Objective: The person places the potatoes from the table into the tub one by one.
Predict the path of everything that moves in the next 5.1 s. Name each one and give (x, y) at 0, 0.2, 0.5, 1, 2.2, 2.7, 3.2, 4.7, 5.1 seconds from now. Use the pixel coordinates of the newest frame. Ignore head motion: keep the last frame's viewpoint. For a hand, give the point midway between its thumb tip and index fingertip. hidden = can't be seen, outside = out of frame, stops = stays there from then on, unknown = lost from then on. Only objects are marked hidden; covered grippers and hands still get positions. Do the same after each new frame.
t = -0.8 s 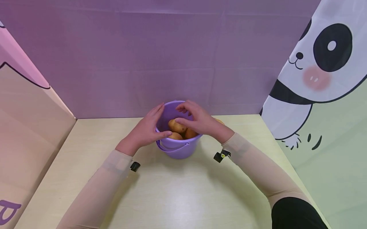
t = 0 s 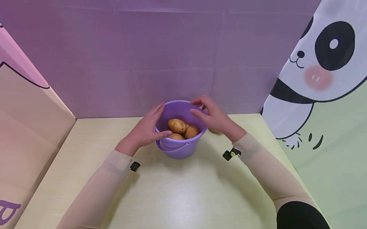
yellow-brown potato: (216, 127) (216, 127) (216, 127) (216, 127) (216, 124) (216, 124) (215, 125) (216, 117) (217, 111)
right hand: (187, 109) (195, 107) (203, 108) (209, 110) (206, 121) (205, 123) (205, 124) (207, 115) (208, 109)

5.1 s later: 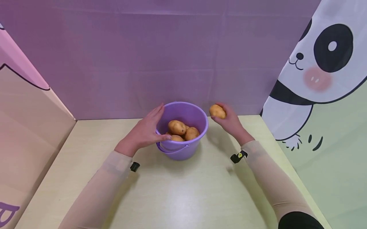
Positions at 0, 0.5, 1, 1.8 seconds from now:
yellow-brown potato: (217, 112) (218, 107) (214, 106) (206, 107)
right hand: (208, 111) (208, 107) (204, 106) (195, 108)

